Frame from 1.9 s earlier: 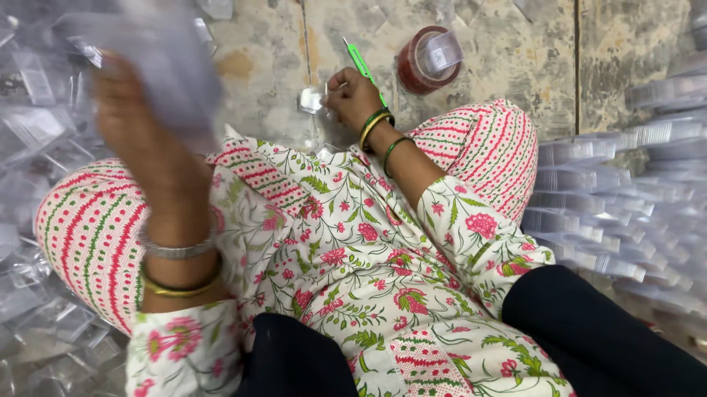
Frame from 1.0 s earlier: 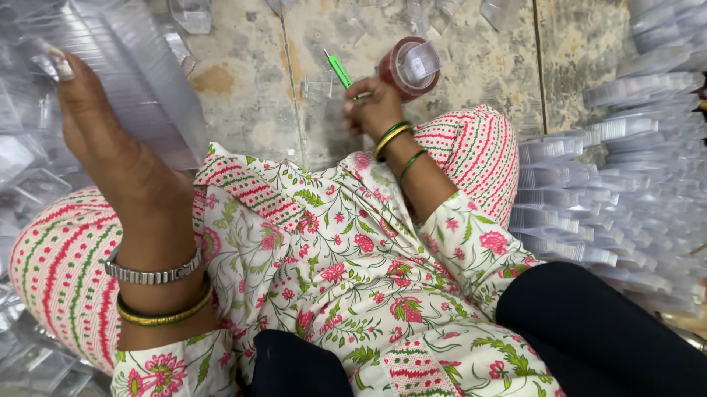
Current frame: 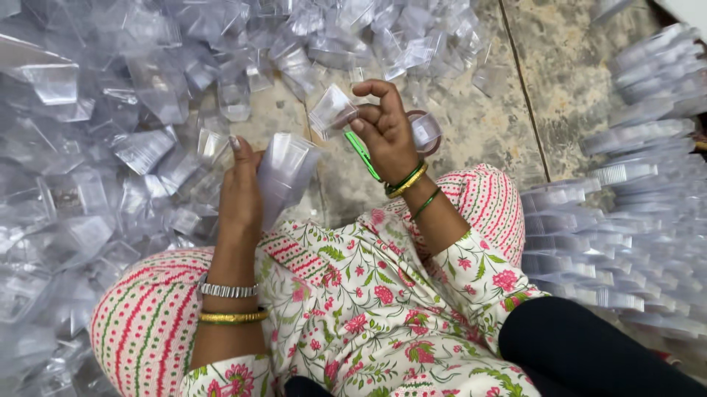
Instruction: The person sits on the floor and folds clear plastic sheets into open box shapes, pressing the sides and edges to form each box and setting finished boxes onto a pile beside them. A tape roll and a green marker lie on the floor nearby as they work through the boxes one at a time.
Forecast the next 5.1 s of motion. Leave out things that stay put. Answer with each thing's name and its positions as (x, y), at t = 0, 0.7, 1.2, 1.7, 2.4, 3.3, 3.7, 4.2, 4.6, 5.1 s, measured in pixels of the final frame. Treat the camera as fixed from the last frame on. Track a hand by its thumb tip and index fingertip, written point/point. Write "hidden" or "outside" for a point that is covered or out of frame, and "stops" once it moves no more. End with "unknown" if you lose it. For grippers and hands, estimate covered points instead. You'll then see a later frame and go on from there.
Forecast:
tall stack of clear plastic boxes: (284, 176) (308, 179) (313, 179) (315, 181) (311, 189) (304, 180) (304, 180) (306, 176) (317, 171) (346, 161)
green marker-like cutter: (362, 154) (365, 152) (380, 175) (375, 166) (357, 138) (349, 129) (344, 127) (367, 168) (350, 132) (358, 139)
left hand: (235, 136)/(280, 151) (265, 139)/(290, 158) (287, 141)/(302, 171) (303, 150)/(320, 162) (301, 148)/(317, 155) (303, 141)/(307, 166) (301, 139)/(303, 167) (295, 137)/(307, 150) (287, 143)/(304, 143) (311, 171)/(316, 148)
right hand: (353, 124)/(357, 87) (350, 162)/(345, 112) (354, 165)/(356, 117) (361, 155)/(362, 124) (355, 162)/(360, 130) (337, 163)/(335, 156) (347, 146)/(345, 140) (364, 137)/(357, 160) (333, 193)/(332, 118) (370, 172)/(377, 107)

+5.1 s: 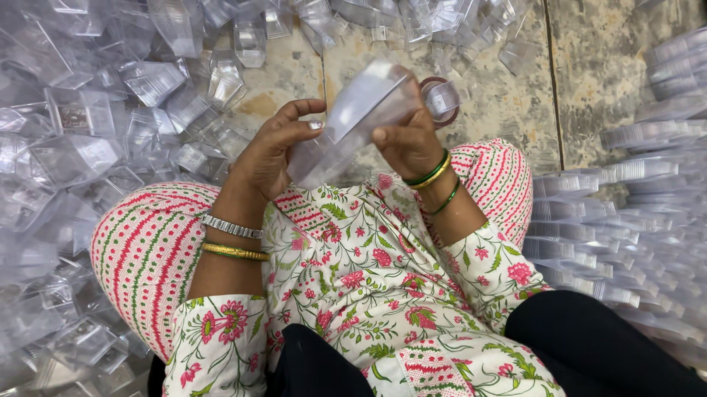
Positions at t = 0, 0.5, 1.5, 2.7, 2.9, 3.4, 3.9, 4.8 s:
tall stack of clear plastic boxes: (353, 121) (321, 142) (311, 114) (307, 109) (310, 106) (316, 115) (335, 124) (362, 122)
green marker-like cutter: (367, 101) (375, 109) (375, 109) (342, 129) (345, 126) (375, 101) hidden hidden
left hand: (316, 128)/(324, 106) (313, 111)/(298, 95) (325, 133)/(296, 98) (309, 135)/(285, 88) (311, 136)/(288, 86) (329, 136)/(302, 98) (346, 144)/(313, 107) (353, 154)/(333, 120)
right hand: (376, 134)/(390, 67) (334, 175)/(330, 99) (375, 110)/(377, 103) (344, 139)/(338, 116) (348, 135)/(344, 115) (366, 111)/(371, 92) (365, 150)/(350, 104) (378, 139)/(371, 100)

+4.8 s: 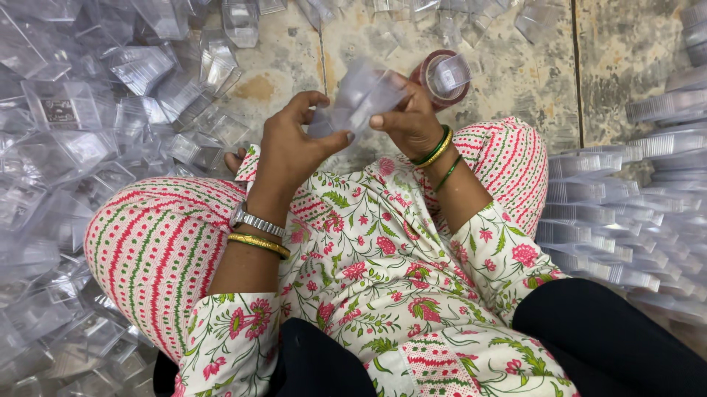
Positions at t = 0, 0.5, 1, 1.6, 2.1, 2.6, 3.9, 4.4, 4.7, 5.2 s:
tall stack of clear plastic boxes: (356, 103) (353, 101) (347, 118) (350, 113) (346, 119) (333, 106) (318, 93) (289, 79) (296, 82) (299, 86)
green marker-like cutter: hidden hidden (350, 92) (350, 92) (350, 92) (350, 92) (355, 106) (355, 99) (337, 105) (361, 87)
left hand: (347, 138)/(325, 101) (343, 138)/(318, 102) (346, 143)/(329, 112) (350, 136)/(333, 105) (346, 142)/(330, 110) (321, 106)/(290, 74) (338, 122)/(308, 86) (299, 106)/(264, 64) (298, 111)/(264, 61) (310, 110)/(279, 65)
right hand: (374, 121)/(365, 78) (368, 119)/(361, 79) (361, 141)/(351, 102) (366, 136)/(354, 99) (365, 143)/(353, 107) (373, 121)/(374, 88) (356, 112)/(362, 100) (356, 108)/(351, 86) (338, 114)/(333, 89) (357, 92)/(359, 77)

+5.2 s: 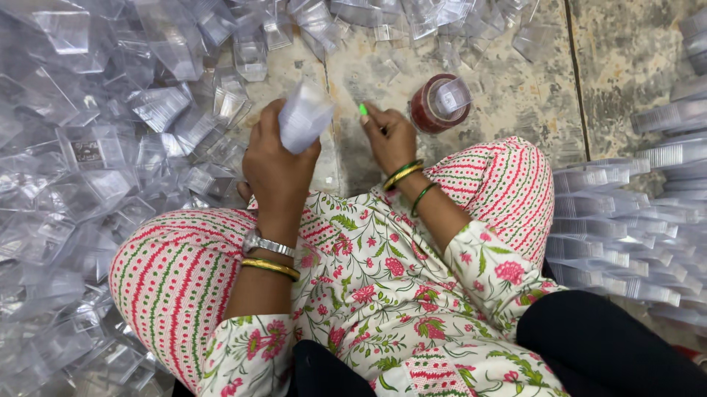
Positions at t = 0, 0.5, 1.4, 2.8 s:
tall stack of clear plastic boxes: (305, 117) (315, 124) (340, 151) hidden
green marker-like cutter: (365, 112) (356, 125) hidden (376, 138)
left hand: (316, 138)/(286, 99) (315, 148)/(291, 104) (320, 130)/(334, 133) (134, 117)/(166, 108)
right hand: (361, 117)/(362, 103) (355, 136)/(349, 115) (364, 132)/(351, 96) (539, 141)/(532, 134)

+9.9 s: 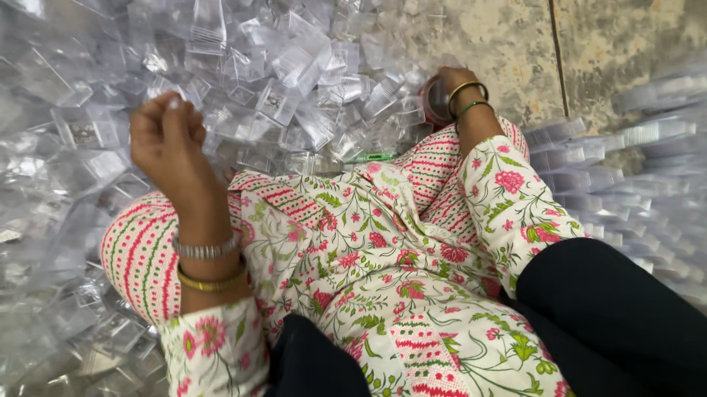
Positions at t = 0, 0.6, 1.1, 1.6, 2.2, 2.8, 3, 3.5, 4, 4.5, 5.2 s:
red tape roll with clear top: (437, 101) (428, 82) stops
short stack of clear plastic boxes: hidden (296, 73) (331, 151) (335, 190) (347, 209) (343, 198) (340, 201) (337, 209) (247, 189) (274, 186) (292, 180)
single clear plastic box: hidden hidden hidden hidden hidden hidden hidden (359, 196) (377, 103) (325, 97) (313, 169)
left hand: (176, 106)/(174, 103) (238, 114)/(237, 108) (349, 197)/(319, 126) (354, 224)/(321, 168) (367, 246)/(346, 197) (365, 235)/(341, 168) (360, 227)/(352, 178) (352, 228)/(329, 205) (218, 161)/(239, 155) (271, 165)/(270, 152) (314, 197)/(287, 143)
right hand: (426, 57)/(432, 71) (297, 76)/(296, 31) (359, 137)/(339, 124) (365, 196)/(359, 168) (382, 211)/(376, 188) (386, 193)/(365, 185) (390, 193)/(370, 183) (382, 197)/(363, 197) (392, 91)/(384, 95) (322, 91)/(319, 71) (339, 174)/(330, 163)

